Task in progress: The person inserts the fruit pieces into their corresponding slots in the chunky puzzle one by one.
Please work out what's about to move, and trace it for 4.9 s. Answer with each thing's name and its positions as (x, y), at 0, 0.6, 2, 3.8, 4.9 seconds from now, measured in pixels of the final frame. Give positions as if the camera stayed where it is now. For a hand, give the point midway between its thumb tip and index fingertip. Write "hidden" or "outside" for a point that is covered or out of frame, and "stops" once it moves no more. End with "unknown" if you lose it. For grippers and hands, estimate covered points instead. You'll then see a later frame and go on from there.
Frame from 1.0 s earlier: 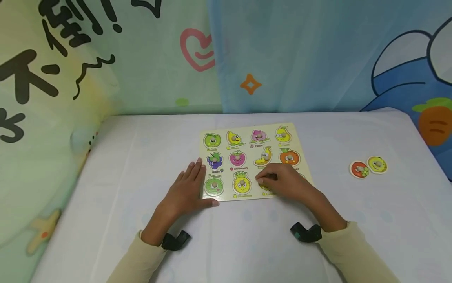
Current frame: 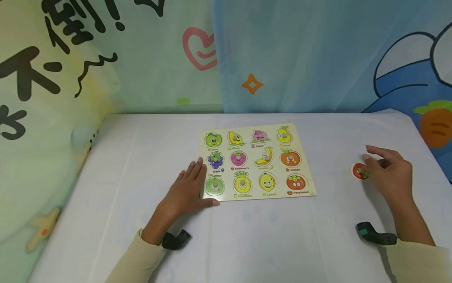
yellow lemon puzzle piece: (376, 166) (374, 166) (320, 162) (267, 181) (267, 181)
right hand: (369, 150) (384, 165) (328, 160) (274, 180) (283, 183)

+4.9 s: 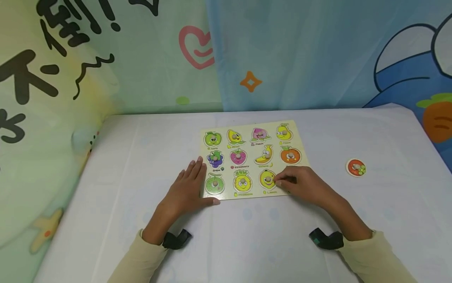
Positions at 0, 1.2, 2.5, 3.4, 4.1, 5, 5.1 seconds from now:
red-orange persimmon puzzle piece: (356, 167) (356, 167) (340, 165) (307, 175) (298, 179) stops
right hand: (283, 181) (358, 159) (349, 164) (316, 173) (306, 179) stops

